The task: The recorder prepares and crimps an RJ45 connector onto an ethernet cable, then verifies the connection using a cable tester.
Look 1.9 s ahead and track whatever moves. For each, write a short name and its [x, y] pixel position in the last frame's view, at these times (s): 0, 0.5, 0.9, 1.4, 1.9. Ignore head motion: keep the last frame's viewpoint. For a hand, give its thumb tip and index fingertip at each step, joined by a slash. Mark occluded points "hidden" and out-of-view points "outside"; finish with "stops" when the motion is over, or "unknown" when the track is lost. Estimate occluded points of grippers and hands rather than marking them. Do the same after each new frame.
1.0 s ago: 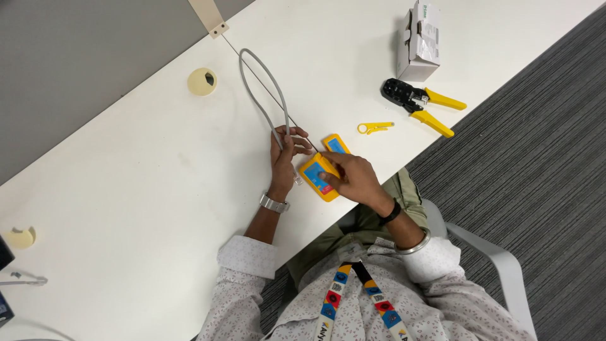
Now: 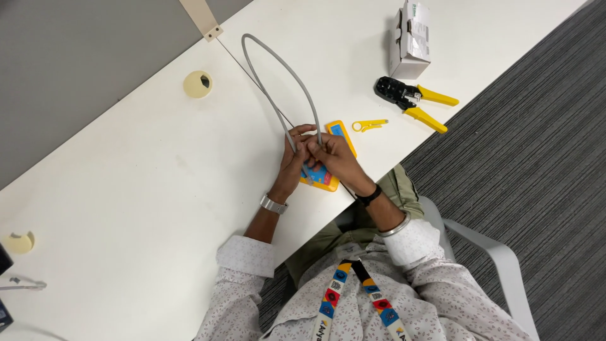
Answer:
grey ethernet cable: [247, 36] [269, 35] [316, 42] [335, 30] [342, 41]
left hand: [301, 141]/[308, 128] [305, 142]/[313, 140] [315, 146]/[320, 150] [307, 138]/[311, 143] [318, 148]/[314, 146]
right hand: [310, 145]/[306, 150] [330, 152]/[321, 160] [341, 154]/[333, 150] [357, 158]/[353, 154] [361, 157]/[356, 150]

